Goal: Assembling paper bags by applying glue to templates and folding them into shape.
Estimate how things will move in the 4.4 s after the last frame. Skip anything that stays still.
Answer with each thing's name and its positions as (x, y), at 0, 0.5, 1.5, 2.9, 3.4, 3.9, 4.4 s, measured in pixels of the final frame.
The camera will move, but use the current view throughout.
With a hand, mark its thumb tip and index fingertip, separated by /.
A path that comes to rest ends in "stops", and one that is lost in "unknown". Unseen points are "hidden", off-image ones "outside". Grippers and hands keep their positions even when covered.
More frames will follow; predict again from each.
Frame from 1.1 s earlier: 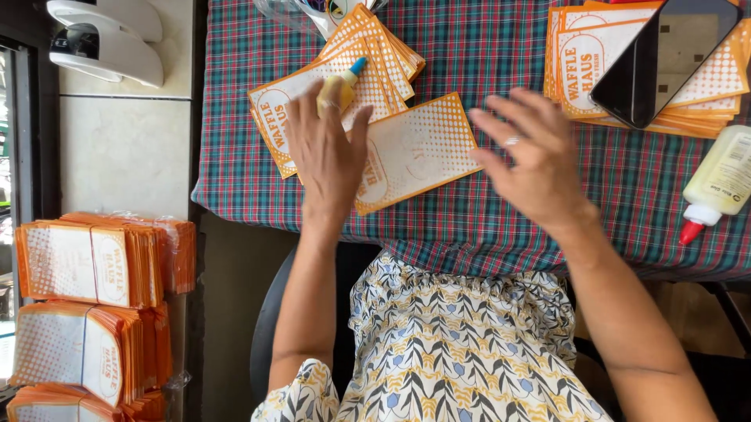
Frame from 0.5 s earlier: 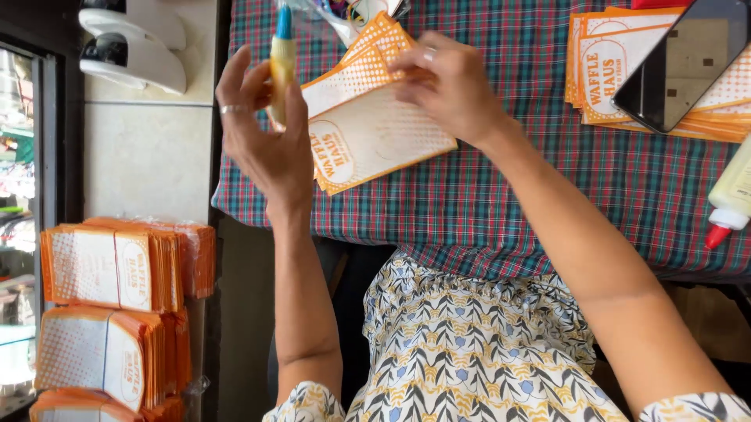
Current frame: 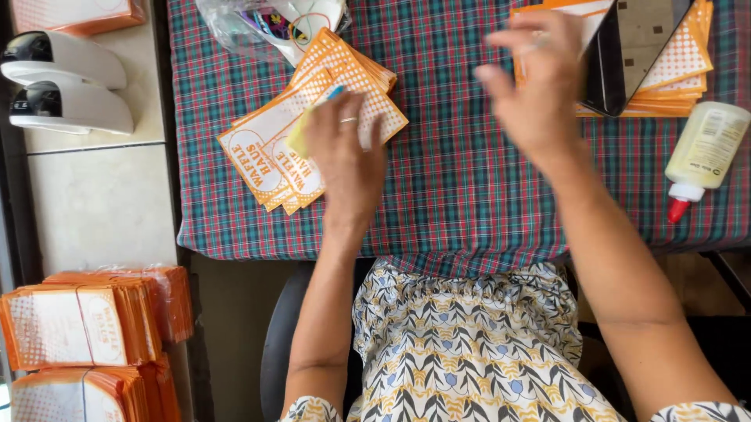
orange and white Waffle Haus paper bag: (589, 49) (586, 55) (544, 125) (474, 173) (469, 166) (468, 171) (468, 172)
black smartphone: (634, 47) (635, 52) (621, 60) (605, 85) stops
large glue bottle with red tip: (704, 152) (704, 152) (704, 152) (701, 152) (648, 140) (616, 129) (622, 164)
left hand: (386, 113)/(372, 94) (543, 105)/(544, 104) (517, 168)/(526, 153) (508, 194)/(512, 161) (515, 191)/(505, 138) (518, 202)/(506, 136) (517, 202)/(505, 136)
right hand: (477, 67)/(492, 41) (595, 120)/(618, 50) (638, 98)/(649, 67) (679, 161)/(705, 152) (633, 154)/(664, 130) (597, 136)/(632, 112) (601, 172)/(631, 155)

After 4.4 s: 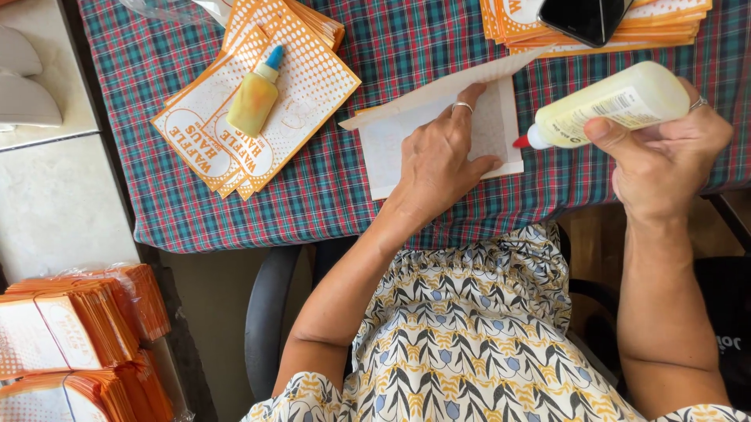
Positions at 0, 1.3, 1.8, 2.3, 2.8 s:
large glue bottle with red tip: (610, 108) (439, 188) (687, 103) (668, 114) (668, 114)
left hand: (497, 162)/(477, 86) (468, 109)/(460, 146) (445, 224)/(447, 223) (387, 201)/(401, 184) (394, 196)/(399, 184)
right hand: (588, 118)/(623, 96) (439, 196)/(456, 181) (700, 93)/(718, 70) (502, 170)/(497, 168) (502, 178)/(496, 135)

